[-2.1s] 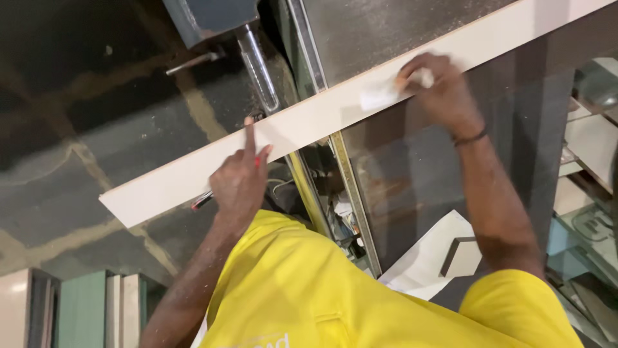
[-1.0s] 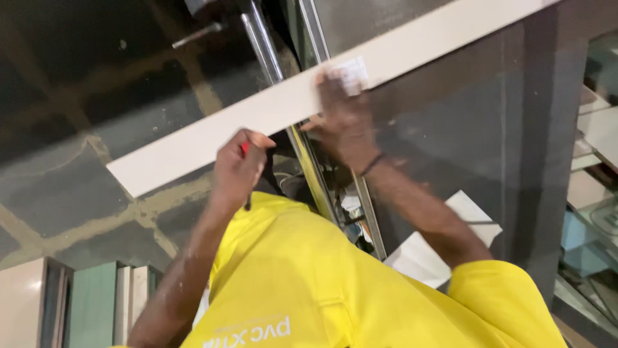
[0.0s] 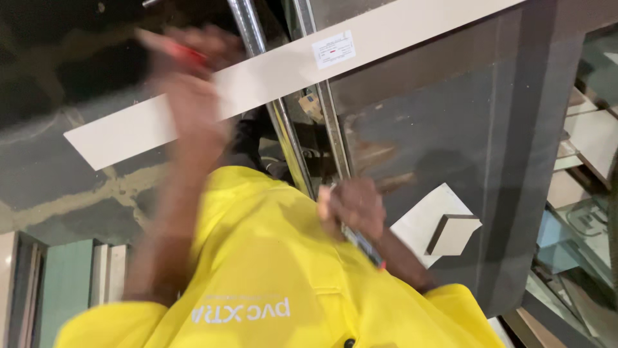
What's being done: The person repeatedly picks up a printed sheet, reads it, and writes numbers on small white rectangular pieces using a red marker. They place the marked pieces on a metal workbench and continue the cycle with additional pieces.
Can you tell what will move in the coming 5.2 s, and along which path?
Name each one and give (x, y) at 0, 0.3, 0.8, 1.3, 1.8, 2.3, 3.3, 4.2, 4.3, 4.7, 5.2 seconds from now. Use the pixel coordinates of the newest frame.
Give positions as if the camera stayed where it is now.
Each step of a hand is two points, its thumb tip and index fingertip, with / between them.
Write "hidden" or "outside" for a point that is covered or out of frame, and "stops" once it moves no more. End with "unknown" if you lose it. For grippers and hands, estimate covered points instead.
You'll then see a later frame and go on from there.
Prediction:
black marker with red end: (361, 245) (415, 102) (410, 67) (408, 64) (413, 63) (415, 67) (335, 274) (288, 242) (287, 240) (278, 247) (298, 256)
red marker cap: (185, 54) (161, 68) (154, 77) (156, 78) (158, 79) (154, 77) (337, 237) (305, 219) (305, 217) (298, 223) (328, 227)
white label backing sheet: (425, 222) (425, 222) (425, 222) (425, 222) (425, 222) (425, 222) (425, 222) (425, 222) (425, 222) (425, 222) (423, 318)
left hand: (229, 43)/(239, 53) (174, 70)/(171, 70) (166, 75)/(160, 77) (165, 75)/(159, 78) (171, 75)/(161, 79) (166, 72)/(158, 77) (341, 227)/(349, 224) (316, 207)/(319, 211) (316, 202)/(317, 212) (309, 208)/(308, 219) (346, 234)/(336, 231)
right hand: (329, 165)/(331, 162) (396, 72)/(397, 58) (379, 45)/(383, 39) (380, 45)/(383, 38) (387, 41)/(390, 36) (389, 46)/(391, 42) (334, 263)/(346, 264) (348, 259)/(366, 254) (346, 254)/(367, 248) (349, 253)/(360, 249) (362, 257)/(365, 258)

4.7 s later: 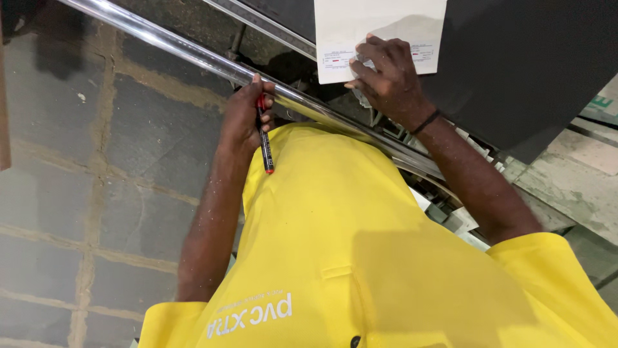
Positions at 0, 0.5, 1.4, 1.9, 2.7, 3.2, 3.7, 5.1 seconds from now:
black marker with red end: (265, 140) (279, 130) (289, 119) (294, 113) (152, 117) (42, 119) (59, 133) (64, 74)
red marker cap: (262, 102) (279, 72) (311, 73) (312, 61) (234, 22) hidden hidden (21, 44)
small white sticker label: (337, 59) (337, 59) (329, 55) (334, 55) (341, 47) outside outside outside
white label backing sheet: (379, 21) (379, 15) outside outside outside stops
left hand: (254, 75)/(269, 88) (301, 59)/(300, 70) (331, 76)/(321, 58) (337, 67)/(332, 64) (247, 1)/(249, 17) (90, 30)/outside (114, 51)/(17, 23) outside/(18, 2)
right hand: (350, 85)/(355, 68) (354, 71)/(357, 68) (332, 66)/(332, 48) (345, 56)/(340, 49) (371, 36)/(368, 23) outside outside outside

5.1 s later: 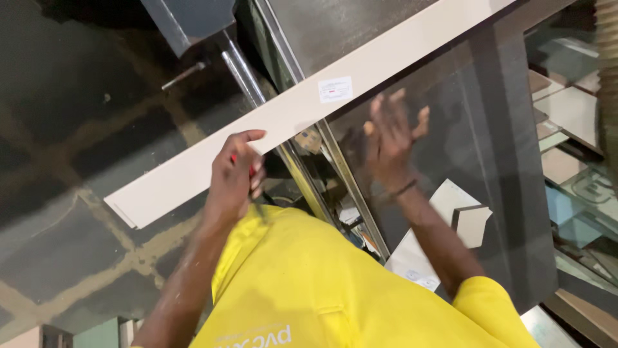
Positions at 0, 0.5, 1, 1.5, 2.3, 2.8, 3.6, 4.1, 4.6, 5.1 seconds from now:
black marker with red end: (255, 196) (345, 182) (386, 105) (378, 102) (385, 98) (413, 130) (357, 284) (338, 277) (351, 267) (344, 276)
red marker cap: (241, 164) (313, 157) (203, 139) (202, 145) (203, 149) (209, 147) (343, 237) (359, 241) (372, 244) (364, 253)
white label backing sheet: (435, 232) (435, 232) (435, 232) (435, 232) (435, 232) (435, 232) (435, 232) (435, 232) (443, 236) (405, 244)
left hand: (247, 145)/(253, 137) (285, 122)/(309, 144) (218, 125)/(207, 128) (223, 129)/(205, 143) (223, 133)/(207, 145) (229, 130)/(231, 134) (345, 211)/(354, 234) (377, 234)/(374, 237) (395, 230)/(388, 243) (387, 246)/(368, 257)
right hand: (359, 130)/(365, 105) (332, 177)/(327, 157) (364, 93)/(365, 85) (353, 90)/(357, 86) (361, 84)/(362, 82) (384, 110)/(392, 105) (361, 269)/(374, 269) (438, 282)/(501, 307) (453, 242)/(462, 233) (385, 275)/(390, 270)

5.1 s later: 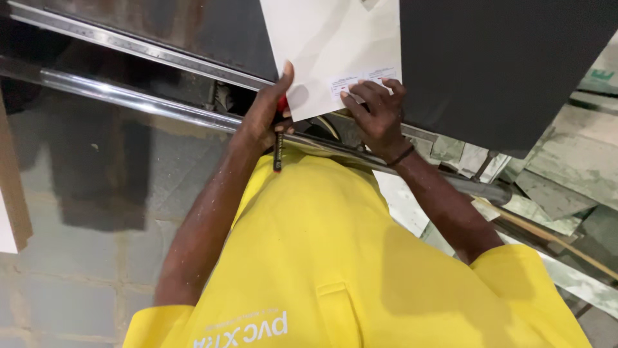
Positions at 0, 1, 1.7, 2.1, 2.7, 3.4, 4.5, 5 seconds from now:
black marker with red end: (278, 145) (283, 144) (295, 134) (298, 132) (292, 129) hidden hidden hidden
red marker cap: (282, 102) hidden hidden hidden (294, 69) (251, 52) (136, 110) (81, 147)
small white sticker label: (346, 87) (343, 81) (342, 73) (345, 71) (364, 83) (423, 67) (228, 56) (169, 64)
white label backing sheet: (333, 46) (325, 54) (328, 22) (331, 15) outside outside stops
left hand: (296, 70)/(300, 101) (316, 96)/(313, 96) (325, 80)/(324, 78) (329, 70)/(329, 71) (322, 66)/(315, 79) (271, 42)/(266, 70) (143, 90)/(161, 100) (72, 119)/(110, 136)
right hand: (352, 105)/(343, 96) (337, 89)/(340, 62) (341, 73)/(344, 58) (349, 65)/(355, 62) (368, 68)/(362, 73) (441, 57)/(450, 43) (260, 48)/(255, 32) (214, 58)/(205, 42)

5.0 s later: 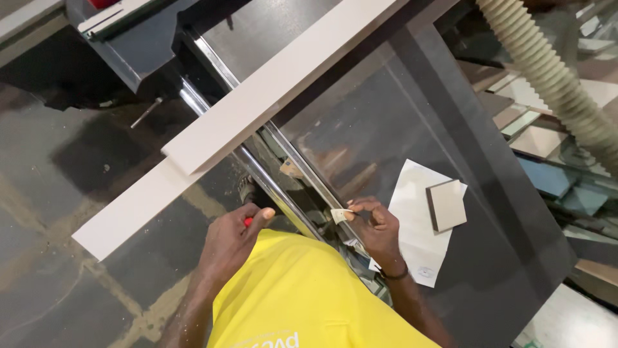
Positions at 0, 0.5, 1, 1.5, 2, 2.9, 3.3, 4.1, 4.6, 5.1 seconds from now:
black marker with red end: hidden (180, 213) (181, 211) (184, 216) (186, 215) (285, 167) (328, 154) (334, 89) (336, 87) (339, 87)
red marker cap: (248, 221) (231, 168) (217, 164) (218, 169) (219, 168) (254, 153) (153, 137) (182, 173) stops
small white sticker label: (341, 215) (328, 144) (207, 108) (285, 80) (276, 90) stops
left hand: (272, 210)/(260, 221) (250, 157)/(236, 151) (234, 156)/(196, 136) (239, 161)/(196, 141) (239, 161)/(199, 141) (228, 133)/(252, 141) (130, 121)/(160, 124) (195, 156)/(187, 163) stops
right hand: (348, 217)/(353, 210) (342, 137)/(335, 133) (230, 112)/(227, 103) (296, 105)/(292, 102) (280, 129)/(276, 105) (277, 184)/(279, 146) (311, 139)/(305, 123) (309, 86)/(310, 83) (313, 85)/(315, 82) (317, 83)/(318, 80)

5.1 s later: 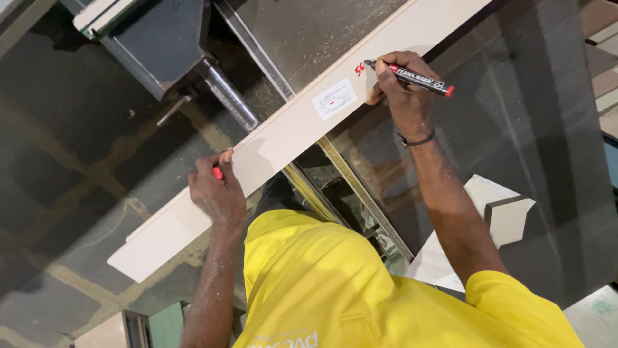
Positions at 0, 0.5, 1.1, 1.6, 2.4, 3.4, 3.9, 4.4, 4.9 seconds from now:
black marker with red end: (412, 77) (408, 191) (385, 264) (382, 273) (335, 236) (344, 237) (341, 245) (363, 220) (369, 189)
red marker cap: (217, 173) (276, 173) (359, 220) (370, 237) hidden hidden hidden hidden hidden
white label backing sheet: (459, 237) (459, 237) (459, 237) (459, 237) (423, 234) (427, 224) (430, 221) (443, 200) (442, 181)
left hand: (229, 154)/(221, 160) (259, 154)/(285, 149) (354, 196)/(382, 201) (376, 209)/(384, 226) (375, 250)/(386, 232) (386, 246)/(386, 245) (389, 254)/(390, 242) (425, 236)/(412, 223) (420, 205)/(416, 191)
right hand: (384, 68)/(385, 63) (381, 174)/(385, 166) (375, 259)/(387, 259) (389, 287)/(401, 275) (439, 264)/(453, 260) (477, 272)/(469, 257) (452, 259)/(458, 250) (457, 253)/(460, 246) (456, 228)/(461, 223)

